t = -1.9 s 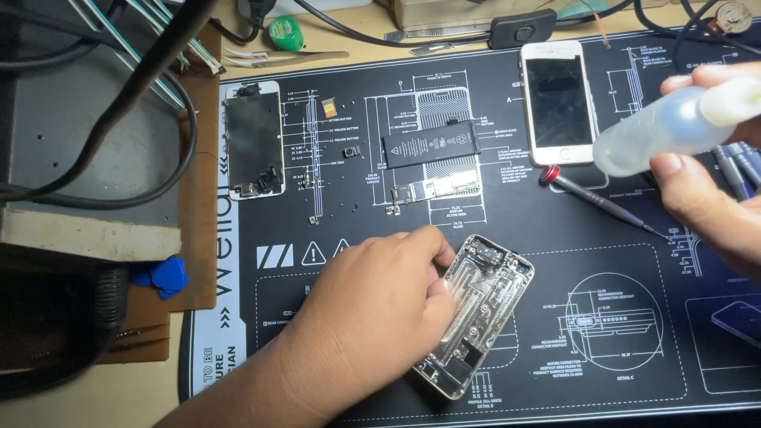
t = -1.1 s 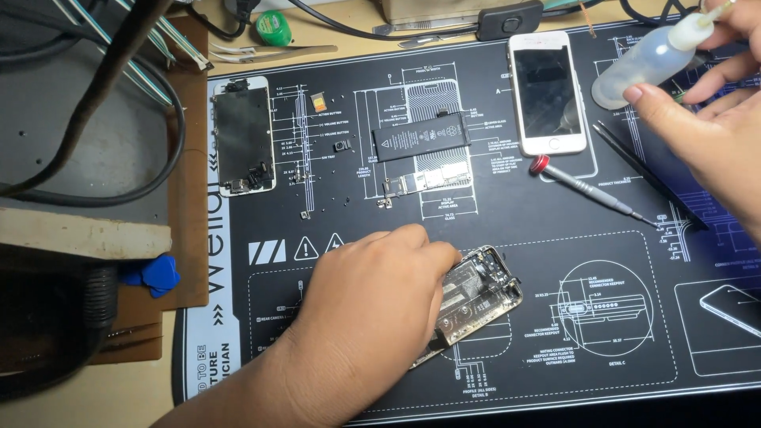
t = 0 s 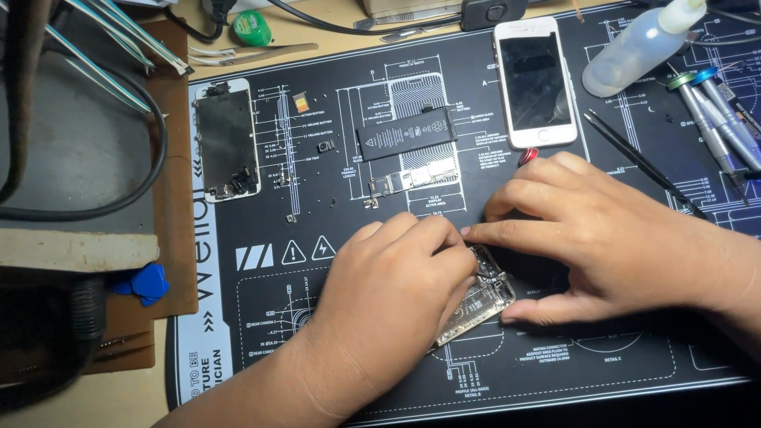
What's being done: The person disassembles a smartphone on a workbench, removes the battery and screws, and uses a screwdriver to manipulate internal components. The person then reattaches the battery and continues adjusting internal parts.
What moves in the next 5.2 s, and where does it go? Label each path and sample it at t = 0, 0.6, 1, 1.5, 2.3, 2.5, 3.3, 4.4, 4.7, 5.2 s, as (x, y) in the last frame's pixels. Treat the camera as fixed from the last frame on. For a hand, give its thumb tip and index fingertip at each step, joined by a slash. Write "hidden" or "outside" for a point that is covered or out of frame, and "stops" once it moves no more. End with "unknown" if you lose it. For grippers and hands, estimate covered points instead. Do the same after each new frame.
open metal phone housing: (457, 304) (460, 304) (460, 305) (460, 306) (457, 309) (457, 310) (449, 311) (439, 302) (440, 304) (427, 296)
black tweezers: (644, 164) (644, 164) (644, 164) (644, 164) (644, 164) (644, 164) (644, 164) (633, 137) (653, 146) (487, 295)
small black flex cable: hidden hidden hidden hidden hidden hidden (479, 276) (459, 254) (459, 256) (428, 240)
left hand: (465, 266)/(456, 266) (471, 273)/(463, 264) (472, 272)/(459, 261) (471, 268)/(455, 263) (470, 265)/(455, 261) (470, 266)/(457, 262) (433, 286)/(434, 271) (399, 268)/(406, 272) (402, 268)/(408, 267) (386, 272)/(392, 251)
right hand: (503, 324)/(466, 233) (498, 325)/(476, 248) (498, 326)/(480, 247) (500, 329)/(478, 248) (501, 330)/(475, 248) (501, 329)/(476, 249) (530, 287)/(509, 207) (635, 157)/(646, 140) (651, 156)/(655, 133) (563, 336)/(504, 294)

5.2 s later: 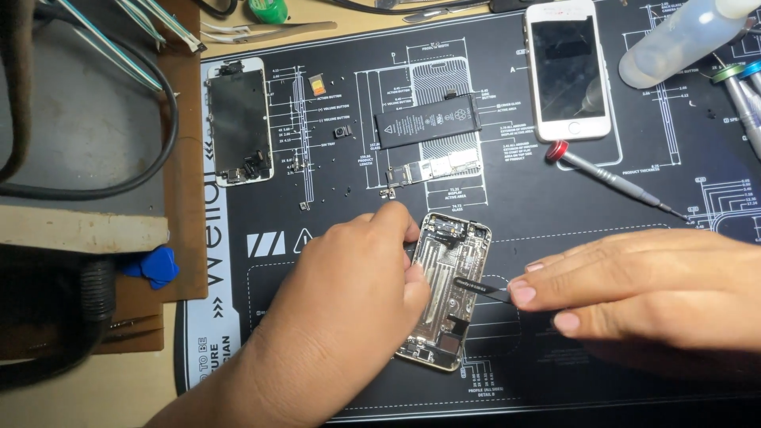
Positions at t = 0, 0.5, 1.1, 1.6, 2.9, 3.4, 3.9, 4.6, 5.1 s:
black tweezers: (505, 295) (484, 272) (475, 263) (465, 255) (461, 249) (459, 248) (458, 250) stops
right hand: (582, 339)/(522, 293) (539, 313)/(515, 291) (524, 299)/(510, 283) (528, 293)/(496, 274) (519, 283)/(497, 268) (527, 283)/(497, 270) (524, 284)/(493, 271) (520, 288)/(494, 273) (514, 291)/(488, 266)

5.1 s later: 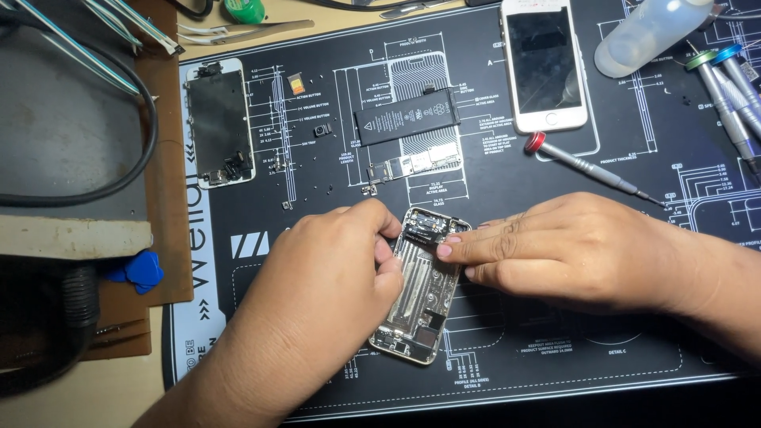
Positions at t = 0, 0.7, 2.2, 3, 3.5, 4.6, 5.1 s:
left hand: (378, 251)/(392, 238) (377, 251)/(390, 238) (377, 251)/(390, 238) (395, 262)/(391, 246) (397, 262)/(384, 262) (399, 256)/(376, 267) (401, 260)/(382, 264)
right hand: (492, 281)/(466, 258) (493, 285)/(465, 268) (486, 289)/(459, 272) (489, 285)/(463, 267) (491, 284)/(464, 263) (493, 283)/(462, 254) (479, 283)/(462, 263)

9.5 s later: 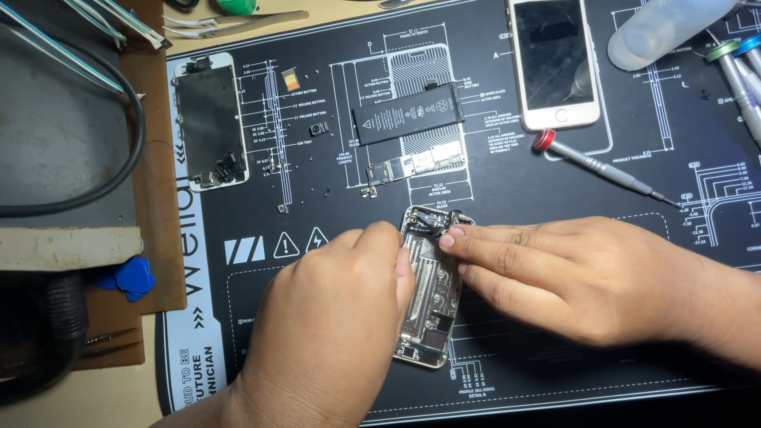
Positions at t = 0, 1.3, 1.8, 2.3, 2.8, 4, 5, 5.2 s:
black tweezers: (436, 235) (430, 228) (428, 226) (429, 224) (429, 223) (495, 193) stops
small black flex cable: (427, 225) (421, 221) (419, 221) (419, 220) (416, 222) (280, 145) (234, 251) (229, 242)
left hand: (401, 257)/(379, 279) (404, 256)/(387, 278) (402, 258)/(385, 280) (403, 258)/(387, 279) (400, 257)/(382, 274) (265, 160)/(271, 161) (203, 241)/(211, 255) (190, 226)/(203, 247)
right hand: (492, 287)/(470, 266) (483, 281)/(448, 257) (483, 287)/(441, 256) (473, 285)/(438, 253) (490, 282)/(442, 253) (564, 258)/(512, 224) (558, 266)/(512, 228) (561, 270)/(512, 227)

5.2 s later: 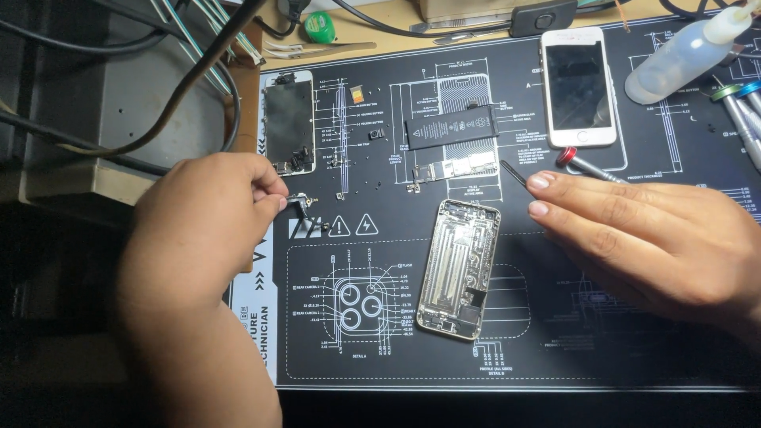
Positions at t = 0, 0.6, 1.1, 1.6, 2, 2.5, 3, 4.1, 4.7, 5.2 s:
open metal phone housing: (459, 270) (461, 270) (472, 281) (494, 276) (500, 262) (491, 274) (489, 277) (480, 276) stops
black tweezers: (526, 183) (688, 220) (622, 206) (617, 191) (620, 184) (596, 230) (583, 231) (726, 139) stops
left hand: (274, 199)/(281, 217) (434, 252)/(401, 249) (444, 256)/(454, 252) (470, 237)/(485, 244) (450, 223)/(473, 238) (455, 243)/(463, 248) (443, 244)/(455, 243) (437, 318)/(430, 253) (437, 317)/(427, 255) (426, 320)/(420, 256)
right hand: (578, 244)/(539, 211) (645, 214)/(630, 160) (557, 224)/(532, 202) (543, 237)/(511, 228) (551, 234)/(524, 237) (553, 262)/(546, 264) (548, 258)/(540, 253) (730, 158)/(732, 141) (732, 142)/(750, 138) (597, 179)/(610, 177)

